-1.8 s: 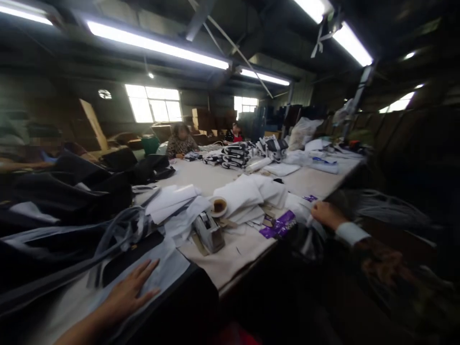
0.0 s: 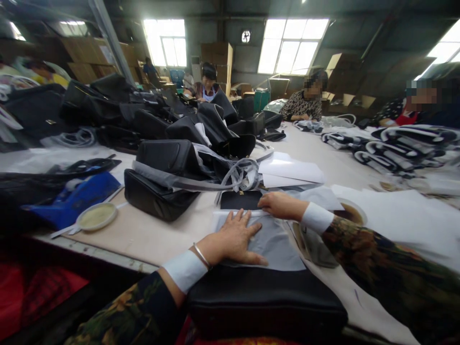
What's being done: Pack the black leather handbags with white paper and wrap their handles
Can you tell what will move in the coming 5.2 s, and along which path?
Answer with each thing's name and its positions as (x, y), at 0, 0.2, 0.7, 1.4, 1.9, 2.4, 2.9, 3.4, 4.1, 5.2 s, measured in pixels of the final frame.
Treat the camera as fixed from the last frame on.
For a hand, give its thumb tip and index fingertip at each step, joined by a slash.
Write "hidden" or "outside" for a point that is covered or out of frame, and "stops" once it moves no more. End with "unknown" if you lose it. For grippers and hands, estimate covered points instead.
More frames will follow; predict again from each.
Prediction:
black leather handbag with buckle flap: (262, 278) (264, 274) (263, 274) (263, 280) (267, 290) (267, 291) (267, 288) (270, 289) stops
white tissue paper sheet: (267, 243) (269, 244) (269, 243) (267, 259) (261, 268) (257, 268) (251, 266) stops
left hand: (264, 266)/(262, 224) (264, 267)/(262, 223) (261, 267)/(262, 225) (257, 263)/(260, 238) (246, 279)/(257, 272) (241, 275)/(246, 268) (236, 273)/(241, 267) stops
right hand: (262, 208)/(259, 209) (246, 203)/(244, 201) (242, 192)/(244, 181) (256, 231)/(251, 228) (257, 244)/(253, 243) (257, 243)/(266, 249) (257, 246)/(265, 252) (256, 255)/(258, 252) (257, 246)/(263, 250) (257, 252)/(260, 253)

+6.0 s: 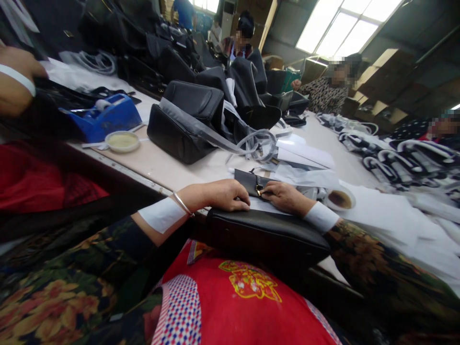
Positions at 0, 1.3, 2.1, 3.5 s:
white tissue paper sheet: (259, 205) (258, 206) (256, 209) (239, 204)
left hand: (247, 209)/(250, 209) (244, 211)/(249, 212) (244, 213)/(249, 213) (237, 182)/(227, 195)
right hand: (262, 195)/(258, 197) (256, 195)/(261, 201) (257, 202)/(257, 207) (258, 219)/(252, 210)

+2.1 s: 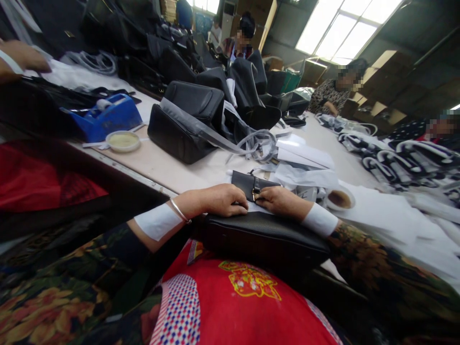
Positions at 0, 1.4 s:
white tissue paper sheet: (256, 208) (239, 203)
left hand: (245, 212)/(249, 213) (238, 181)/(227, 194)
right hand: (257, 202)/(257, 207) (259, 218)/(252, 209)

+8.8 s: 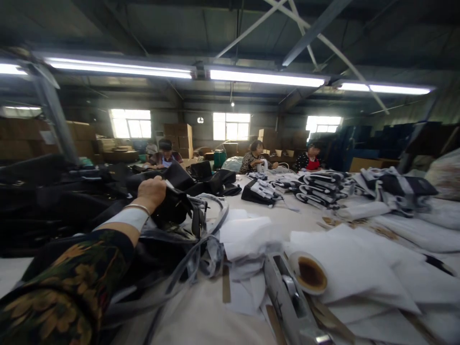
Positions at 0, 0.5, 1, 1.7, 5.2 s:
black leather handbag with gold zipper: (172, 196) (161, 199) outside outside outside
left hand: (163, 186)/(163, 189) (158, 139)/(149, 138) outside outside unknown

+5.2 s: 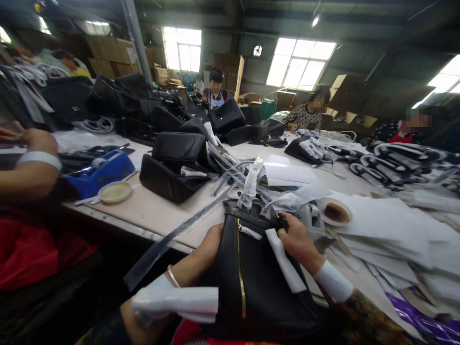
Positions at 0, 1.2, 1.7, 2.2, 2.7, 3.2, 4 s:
black leather handbag with gold zipper: (260, 273) (250, 268) (257, 266) (265, 274) (254, 272) (246, 278) (248, 275)
right hand: (281, 229)/(276, 214) (267, 207)/(270, 215) (290, 209)/(284, 218) (302, 220)/(299, 230) (294, 217)/(297, 220) (225, 216)/(235, 214) (244, 209)/(251, 218)

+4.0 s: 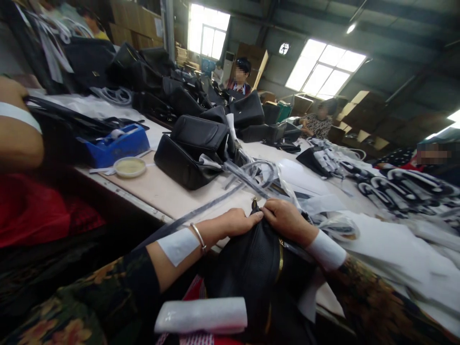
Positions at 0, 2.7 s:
left hand: (265, 218)/(250, 226) (298, 230)/(289, 231)
right hand: (262, 208)/(267, 219) (307, 316)/(301, 323)

